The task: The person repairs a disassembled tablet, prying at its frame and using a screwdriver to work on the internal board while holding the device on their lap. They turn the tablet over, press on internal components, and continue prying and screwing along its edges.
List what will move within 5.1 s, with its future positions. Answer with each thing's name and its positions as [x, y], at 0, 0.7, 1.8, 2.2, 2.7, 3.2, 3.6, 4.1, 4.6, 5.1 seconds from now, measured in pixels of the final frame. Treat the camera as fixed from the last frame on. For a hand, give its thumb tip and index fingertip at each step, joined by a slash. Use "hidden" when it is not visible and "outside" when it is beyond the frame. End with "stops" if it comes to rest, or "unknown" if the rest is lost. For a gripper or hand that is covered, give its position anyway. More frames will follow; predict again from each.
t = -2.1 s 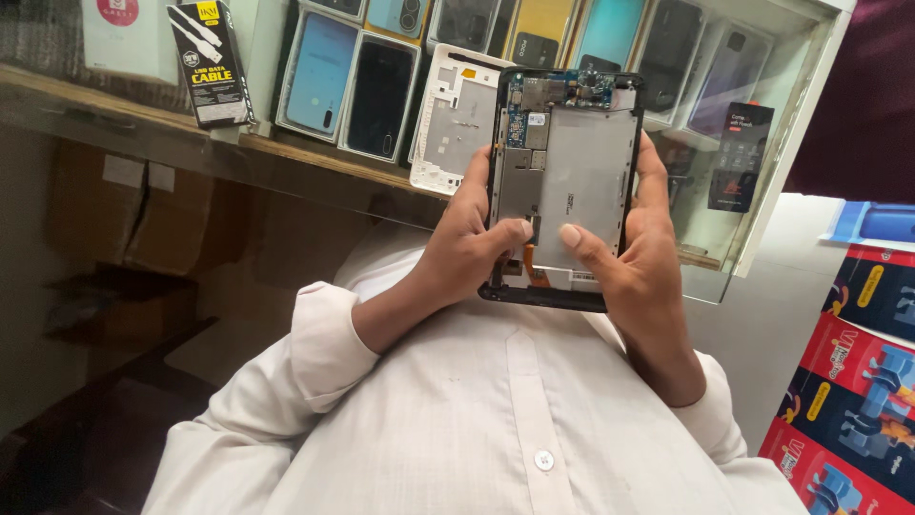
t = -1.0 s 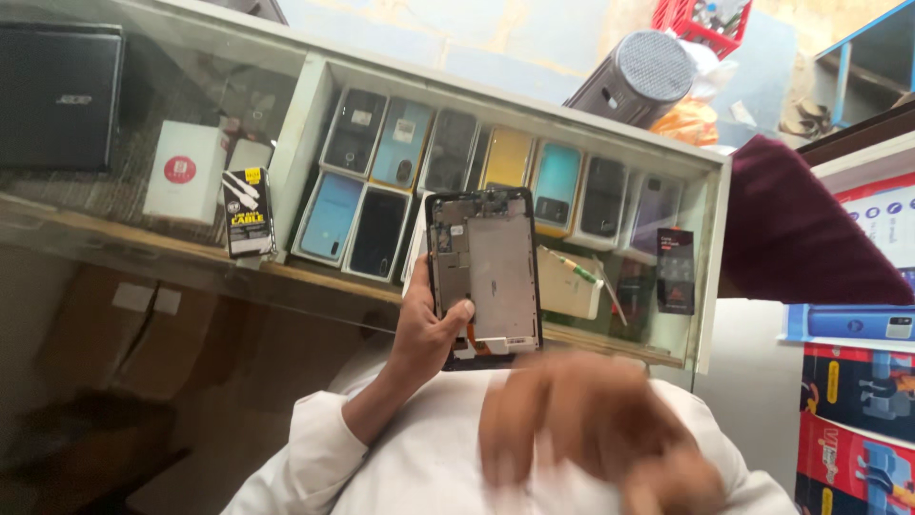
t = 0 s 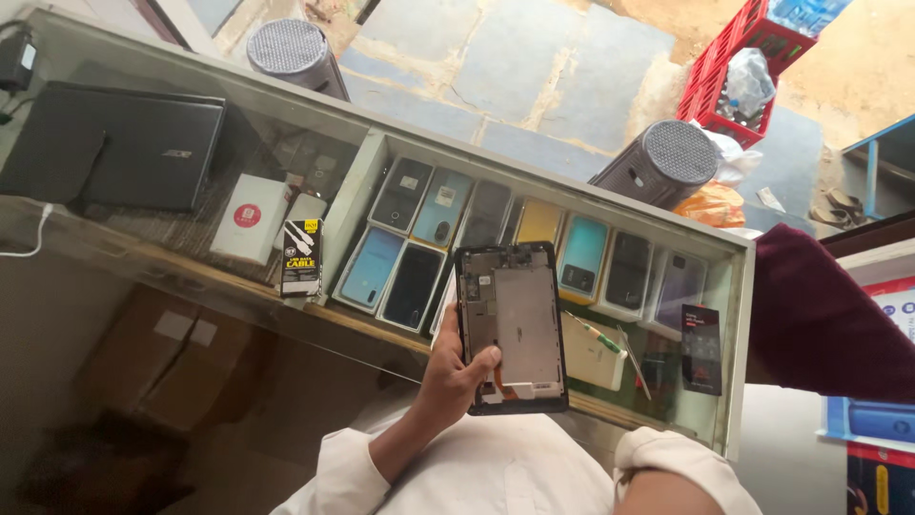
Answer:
opened black tablet: [510, 329] [532, 336] [496, 356] [495, 359] [393, 411] [402, 435] [392, 433] [384, 424] [391, 414] [393, 407]
left hand: [495, 351]/[484, 304] [510, 352]/[502, 309] [476, 303]/[486, 303] [477, 307]/[487, 310] [415, 350]/[419, 364] [427, 376]/[432, 387] [414, 373]/[421, 383] [411, 366]/[415, 377] [427, 362]/[432, 371] [439, 360]/[434, 371]

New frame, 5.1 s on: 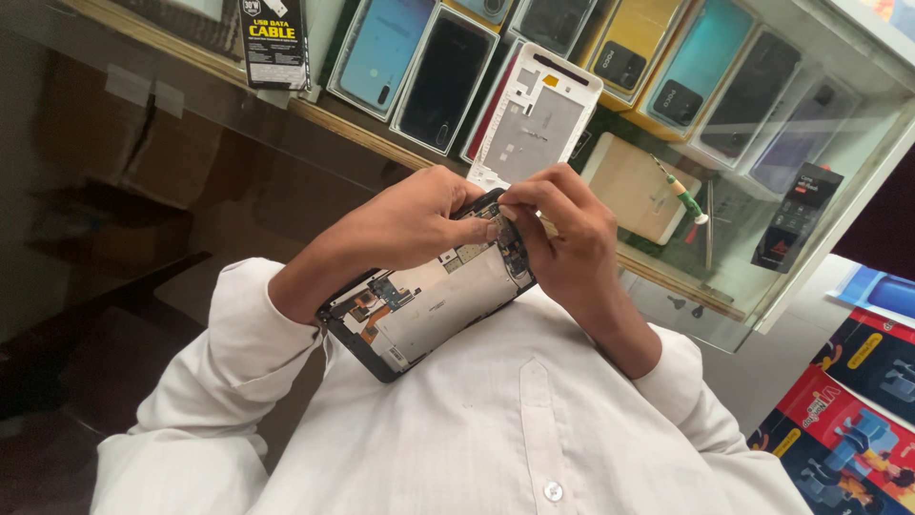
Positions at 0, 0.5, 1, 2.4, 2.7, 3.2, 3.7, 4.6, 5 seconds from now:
opened black tablet: [427, 286] [439, 288] [448, 285] [523, 256] [545, 273] [544, 277] [549, 287] [556, 299] [556, 300]
green and yellow screwdriver: [682, 193] [682, 193] [682, 193] [815, 194] [874, 216] [888, 237] [822, 286] [787, 308] [780, 307]
left hand: [496, 234]/[485, 242] [508, 236]/[495, 241] [519, 236]/[498, 244] [611, 186]/[593, 198] [644, 215]/[628, 224] [644, 228]/[608, 235] [663, 243]/[638, 249] [681, 262]/[639, 266] [680, 265]/[641, 266]
right hand: [512, 202]/[510, 198] [523, 215]/[518, 207] [535, 209]/[538, 196] [820, 201]/[850, 190] [879, 237]/[912, 218] [914, 267]/outside [834, 303]/outside [790, 328]/outside [774, 325]/outside

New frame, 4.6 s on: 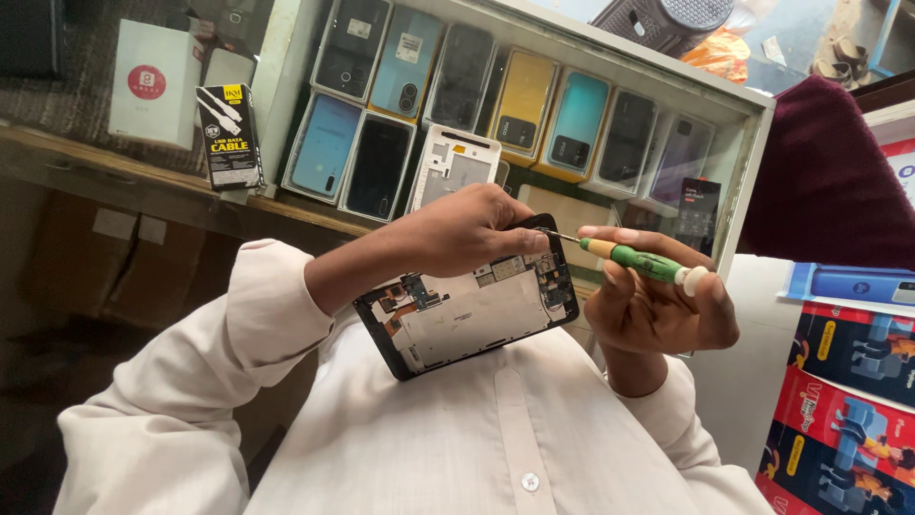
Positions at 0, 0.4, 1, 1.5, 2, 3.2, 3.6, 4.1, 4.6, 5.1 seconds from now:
opened black tablet: [466, 298] [466, 299] [463, 298] [463, 298] [462, 302] [461, 303] [460, 307] [458, 303] [358, 296] [348, 295]
green and yellow screwdriver: [626, 256] [620, 256] [588, 237] [569, 231] [560, 230] [554, 234] [560, 234] [544, 226] [528, 186] [482, 212]
left hand: [548, 243]/[528, 259] [547, 246]/[530, 259] [537, 256]/[536, 253] [534, 252]/[531, 256] [532, 255]/[528, 259] [528, 256]/[524, 263] [526, 260]/[526, 263] [514, 246]/[512, 252] [322, 207]/[351, 219] [313, 234]/[305, 193]
right hand: [621, 265]/[710, 281] [610, 266]/[700, 281] [580, 241]/[611, 237] [567, 250]/[604, 236] [559, 246]/[593, 233] [552, 254]/[577, 238] [554, 251]/[585, 235] [543, 238]/[575, 226] [544, 199]/[540, 179] [483, 210]/[480, 197]

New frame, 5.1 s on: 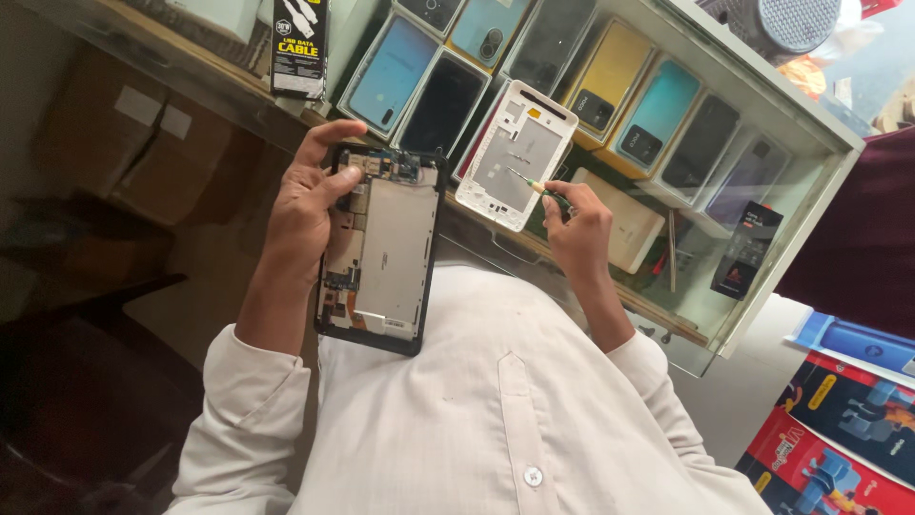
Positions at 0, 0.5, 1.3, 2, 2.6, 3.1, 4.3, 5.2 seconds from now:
opened black tablet: [382, 249] [400, 222] [537, 232] [545, 235] [547, 234] [547, 232] [548, 208] [546, 205]
green and yellow screwdriver: [546, 192] [574, 193] [627, 201] [646, 209] [647, 216] [646, 217] [735, 233] [678, 217]
left hand: [358, 172]/[359, 123] [375, 161]/[389, 157] [553, 141]/[575, 154] [575, 143]/[584, 154] [573, 147]/[581, 157] [569, 151]/[576, 162] [560, 155]/[564, 128] [550, 163]/[555, 127]
right hand: [541, 187]/[541, 173] [576, 198]/[577, 184] [637, 213]/[636, 194] [655, 219]/[654, 200] [651, 226]/[657, 203] [645, 227]/[662, 208] [754, 254]/[753, 250] [686, 232]/[697, 219]

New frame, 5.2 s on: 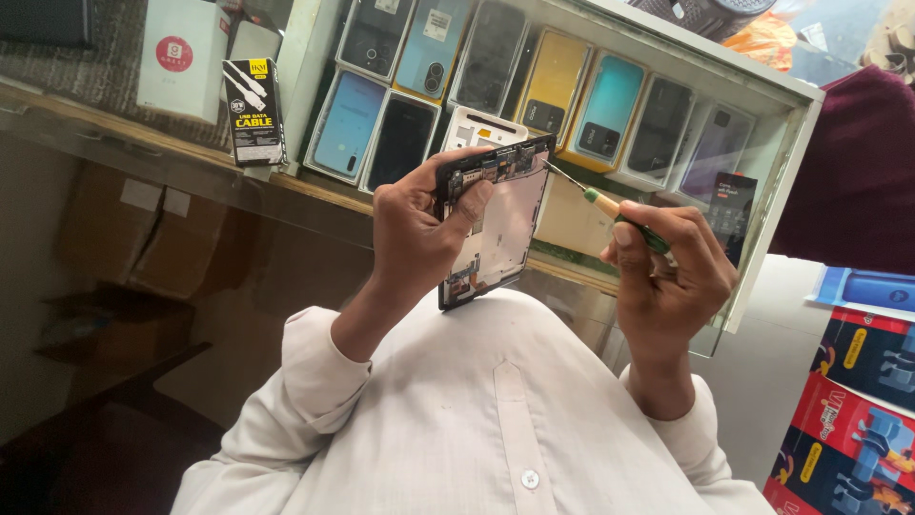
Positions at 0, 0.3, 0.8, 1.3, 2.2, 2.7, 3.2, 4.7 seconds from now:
left hand: [489, 184]/[486, 151] [492, 185]/[490, 153] [497, 192]/[495, 155] [504, 205]/[502, 164] [510, 214]/[509, 171] [511, 218]/[511, 175] [508, 220]/[507, 179] [437, 155]/[440, 155]
right hand: [621, 220]/[629, 208] [615, 217]/[622, 204] [611, 215]/[618, 204] [599, 202]/[621, 199] [608, 203]/[620, 202] [606, 202]/[619, 203] [601, 204]/[609, 197] [602, 204]/[602, 168]

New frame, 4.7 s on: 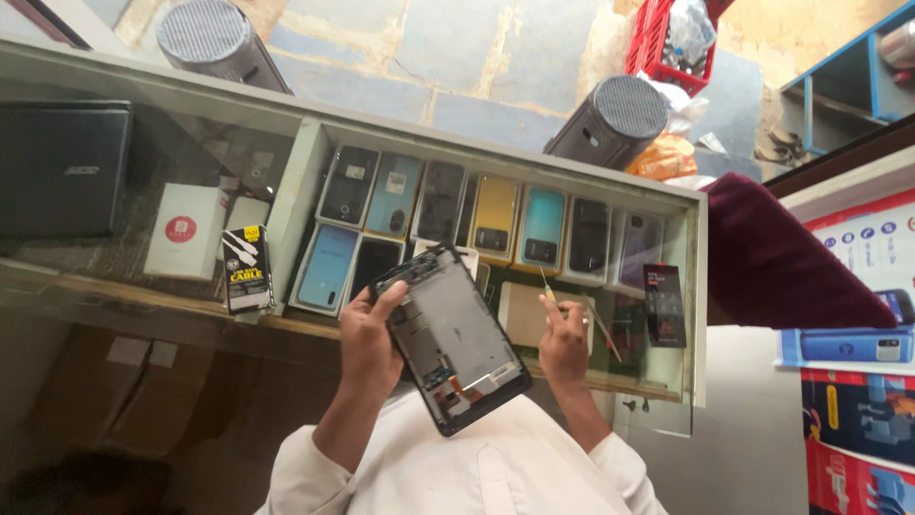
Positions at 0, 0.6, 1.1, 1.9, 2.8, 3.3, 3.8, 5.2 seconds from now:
opened black tablet: [449, 339] [483, 352] [474, 361] [375, 375] [370, 383] [399, 366] [449, 348] [479, 339]
left hand: [397, 285]/[401, 284] [438, 290]/[452, 290] [426, 305]/[445, 304] [321, 345]/[334, 336] [314, 354]/[328, 343] [355, 325]/[369, 323] [425, 300]/[436, 302] [493, 319]/[494, 314]
right hand: [545, 304]/[537, 275] [526, 338]/[499, 325] [505, 363]/[491, 339] [469, 326]/[463, 318] [427, 266]/[429, 270] [504, 277]/[497, 287] [549, 303]/[549, 300] [512, 309]/[511, 302]

